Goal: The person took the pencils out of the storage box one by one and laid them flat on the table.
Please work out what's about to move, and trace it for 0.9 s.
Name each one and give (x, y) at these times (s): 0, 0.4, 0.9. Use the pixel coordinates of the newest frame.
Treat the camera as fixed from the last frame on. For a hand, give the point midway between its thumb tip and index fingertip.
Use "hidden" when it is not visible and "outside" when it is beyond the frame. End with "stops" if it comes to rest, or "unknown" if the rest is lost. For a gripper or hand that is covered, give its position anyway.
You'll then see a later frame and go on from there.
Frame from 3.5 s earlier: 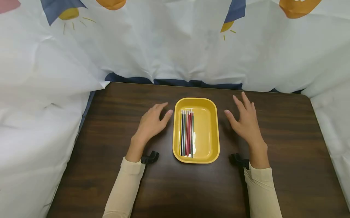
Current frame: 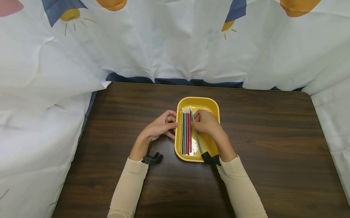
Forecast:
green pencil: (196, 130) (196, 126) (199, 122)
right hand: (187, 122) (188, 117) (191, 113)

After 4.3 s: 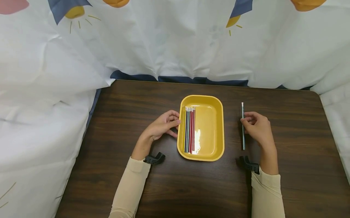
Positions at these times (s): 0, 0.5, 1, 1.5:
green pencil: (243, 126) (248, 128) (254, 128) (254, 130)
right hand: (239, 117) (244, 119) (250, 120) (251, 120)

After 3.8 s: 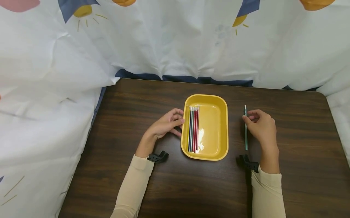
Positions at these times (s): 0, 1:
right hand: (243, 115) (209, 103)

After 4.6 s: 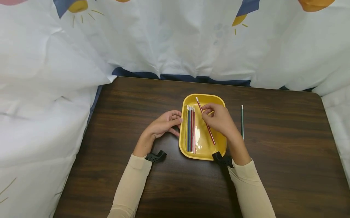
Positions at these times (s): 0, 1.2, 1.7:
red pencil: (206, 121) (228, 121) (238, 120)
right hand: (198, 113) (223, 112) (234, 111)

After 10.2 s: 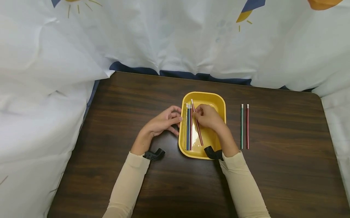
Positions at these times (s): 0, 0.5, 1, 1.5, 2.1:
red pencil: (197, 123) (198, 121) (202, 117) (216, 114) (237, 117)
right hand: (189, 115) (191, 114) (194, 108) (209, 105) (234, 107)

